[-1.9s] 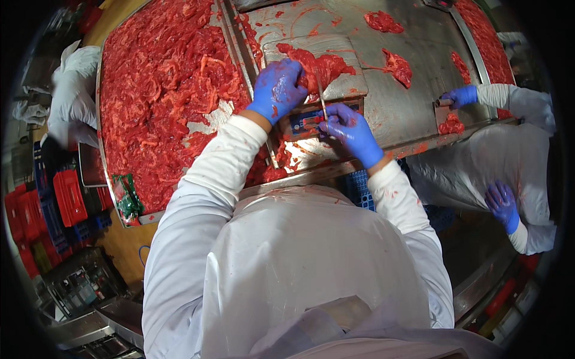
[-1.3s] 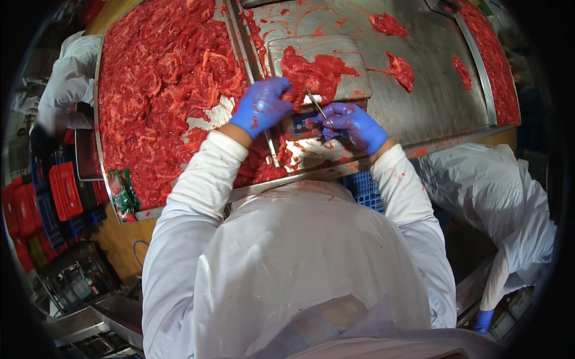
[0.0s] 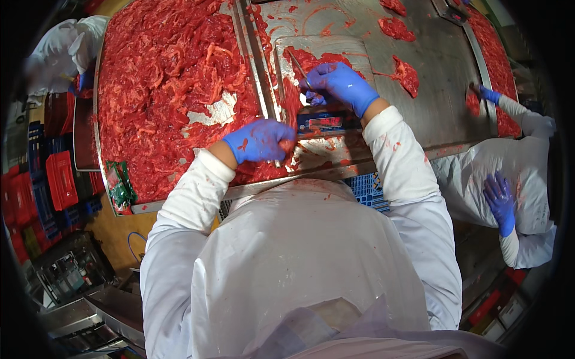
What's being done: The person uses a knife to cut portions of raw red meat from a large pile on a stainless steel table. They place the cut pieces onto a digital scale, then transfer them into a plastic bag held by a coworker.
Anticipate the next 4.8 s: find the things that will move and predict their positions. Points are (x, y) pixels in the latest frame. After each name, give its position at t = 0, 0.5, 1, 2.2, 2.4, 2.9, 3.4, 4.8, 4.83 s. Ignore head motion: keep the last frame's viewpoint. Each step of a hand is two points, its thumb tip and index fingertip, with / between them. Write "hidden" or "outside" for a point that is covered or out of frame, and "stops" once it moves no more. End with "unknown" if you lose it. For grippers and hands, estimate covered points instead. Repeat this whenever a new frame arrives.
metal scissors: (301, 72) (378, 118) (346, 125) (356, 102) (361, 74) (358, 47) (355, 136) (343, 144) (344, 143)
raw red meat portion: (314, 66) (319, 76) (320, 76) (320, 72) (328, 71) (387, 65) (426, 111) stops
raw red meat portion: hidden hidden hidden hidden hidden hidden (259, 131) (323, 80) (319, 79)
left hand: (276, 150)/(278, 143) (191, 102)/(187, 91) (294, 94)/(289, 89) (275, 84)/(272, 54) (298, 82)/(295, 48) (207, 112)/(202, 105) (257, 140)/(257, 130) (302, 97)/(307, 83) (306, 86)/(309, 69)
right hand: (304, 86)/(306, 89) (371, 143)/(366, 134) (354, 138)/(343, 138) (349, 114)/(353, 113) (337, 90)/(340, 83) (345, 49)/(360, 42) (343, 154)/(357, 132) (338, 157)/(350, 136) (338, 157)/(349, 135)

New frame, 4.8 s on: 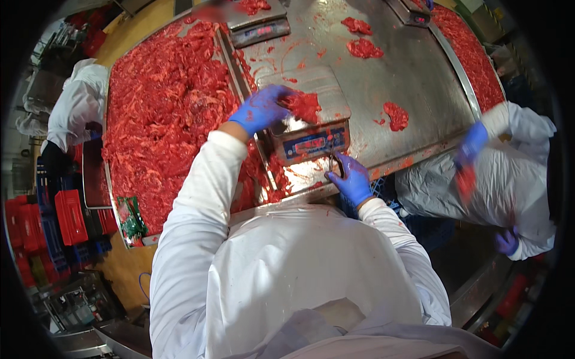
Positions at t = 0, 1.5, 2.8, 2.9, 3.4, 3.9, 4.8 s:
metal scissors: (333, 162) (303, 136) (362, 132) (361, 135) (313, 115) (284, 138) (252, 129)
raw red meat portion: (303, 106) (310, 102) (384, 104) (384, 104) (384, 104) hidden hidden
raw red meat portion: hidden hidden (312, 91) (312, 94) (307, 92) (379, 88) (379, 88)
left hand: (290, 112)/(291, 97) (271, 124)/(266, 113) (308, 108)/(309, 93) (291, 103)/(292, 84) (287, 106)/(283, 98) (274, 163)/(274, 158) (247, 121)/(243, 107)
right hand: (329, 175)/(337, 154) (308, 159)/(305, 157) (350, 146)/(356, 137) (348, 151)/(355, 142) (315, 132)/(314, 129) (292, 130)/(289, 135) (261, 151)/(253, 126)

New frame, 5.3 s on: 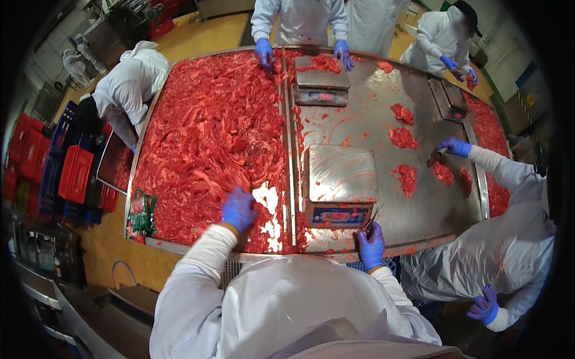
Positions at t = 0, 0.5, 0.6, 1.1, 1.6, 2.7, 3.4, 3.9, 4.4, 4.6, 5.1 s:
metal scissors: (370, 222) (369, 219) (367, 217) (382, 219) (337, 205) (342, 193) (353, 152) (390, 103) (398, 156) (428, 159) (402, 175)
raw red meat portion: (237, 184) (335, 168) (355, 172) (339, 172) (340, 175) (340, 174) (384, 156) stops
raw red meat portion: hidden hidden hidden hidden hidden hidden hidden (263, 241) (341, 174) stops
left hand: (254, 212)/(250, 202) (335, 185)/(336, 179) (343, 179)/(346, 170) (283, 187)/(281, 179) (314, 199)/(313, 194) (320, 169)/(320, 161) (277, 238)/(277, 217) (265, 242)/(278, 236) (322, 168)/(330, 145) (282, 119)/(283, 103) (294, 153)/(288, 137)
right hand: (360, 230)/(369, 223) (356, 233)/(368, 223) (355, 231)/(367, 221) (382, 216)/(382, 208) (347, 215)/(338, 220) (344, 214)/(337, 207) (347, 166)/(355, 147) (375, 137)/(388, 114) (383, 177)/(383, 165) (422, 184)/(408, 163) (390, 191)/(389, 182)

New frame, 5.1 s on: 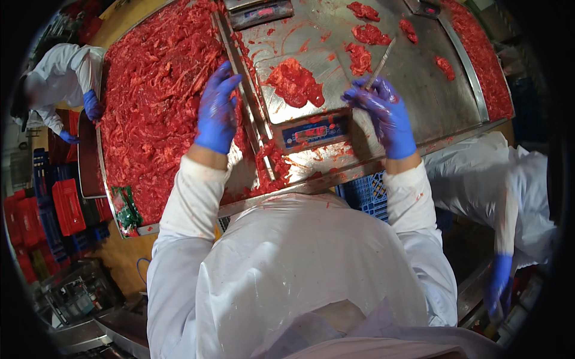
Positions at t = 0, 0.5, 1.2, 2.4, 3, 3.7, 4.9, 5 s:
metal scissors: (377, 70) (347, 12) (307, 113) (344, 151) (332, 62) (416, 96) (320, 107) (323, 123)
raw red meat portion: (296, 83) (294, 81) (295, 82) (294, 83) (308, 95) (386, 102) (375, 103) (375, 103)
raw red meat portion: hidden hidden hidden hidden hidden (206, 83) (316, 82) (314, 85)
left hand: (237, 78)/(229, 64) (290, 100)/(289, 91) (291, 122)/(290, 113) (232, 103)/(216, 84) (294, 121)/(271, 80) (211, 91)/(203, 78) (291, 101)/(291, 96) (282, 110)/(282, 105)
right hand: (367, 92)/(363, 81) (367, 48)/(376, 35) (317, 131)/(315, 132) (353, 158)/(354, 156) (318, 71)/(326, 59) (395, 104)/(398, 83) (322, 126)/(317, 125) (329, 133)/(321, 139)

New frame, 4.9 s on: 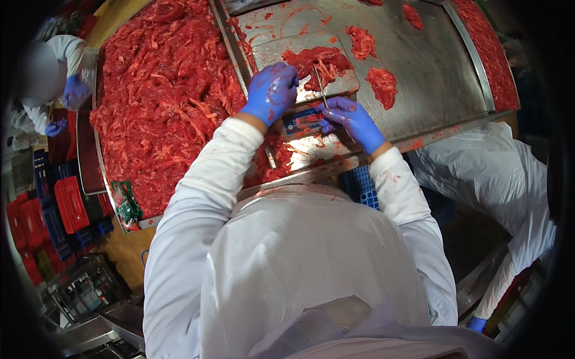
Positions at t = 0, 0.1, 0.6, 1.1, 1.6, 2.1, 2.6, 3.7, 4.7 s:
metal scissors: (322, 92) (326, 109) (295, 102) (290, 117) (341, 102) (254, 109) (366, 105) (306, 63) (321, 116)
raw red meat portion: (317, 66) (316, 69) (318, 68) (392, 76) stops
raw red meat portion: hidden hidden hidden hidden hidden hidden (224, 138) (303, 54) (306, 61)
left hand: (291, 86)/(291, 81) (281, 95)/(281, 91) (273, 99)/(274, 97) (261, 135)/(259, 131) (248, 76)/(249, 63) (250, 96)/(249, 80) (239, 163)/(237, 152) (258, 99)/(261, 88) (280, 97)/(273, 97)
right hand: (325, 111)/(319, 111) (333, 119)/(323, 125) (304, 112)/(296, 117) (291, 119)/(287, 122) (341, 128)/(333, 118) (259, 139)/(251, 105) (348, 121)/(359, 103) (306, 77)/(306, 79) (326, 137)/(317, 130)

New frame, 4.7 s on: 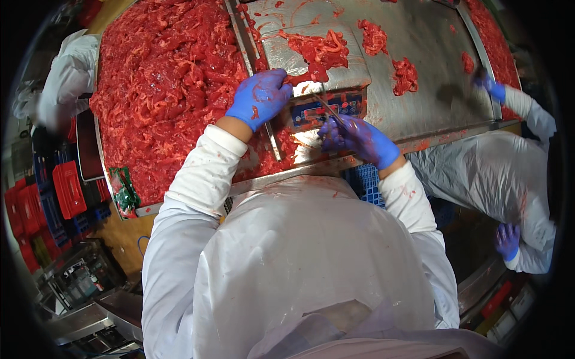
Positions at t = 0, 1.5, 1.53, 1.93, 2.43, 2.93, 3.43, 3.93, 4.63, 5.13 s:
metal scissors: (330, 110) (283, 115) (307, 80) (393, 94) (312, 68) (453, 93) (366, 124) (325, 105) (304, 95) (320, 151)
raw red meat portion: (318, 53) (330, 62) (330, 62) (330, 62) (318, 68) (411, 88) (397, 78) stops
raw red meat portion: hidden hidden hidden hidden hidden (231, 65) (267, 85) (320, 59) stops
left hand: (288, 88)/(281, 87) (248, 120)/(246, 105) (246, 121)/(244, 106) (240, 139)/(239, 126) (330, 94)/(312, 47) (252, 91)/(245, 73) (263, 91)/(269, 78) (293, 78)/(289, 67) (275, 112)/(274, 111) (209, 112)/(206, 106)
right hand: (333, 132)/(324, 125) (285, 127)/(281, 113) (295, 118)/(291, 103) (380, 106)/(383, 98) (309, 79)/(321, 51) (415, 97)/(435, 79) (348, 138)/(365, 119) (331, 130)/(330, 118) (310, 112)/(304, 111) (339, 152)/(334, 146)

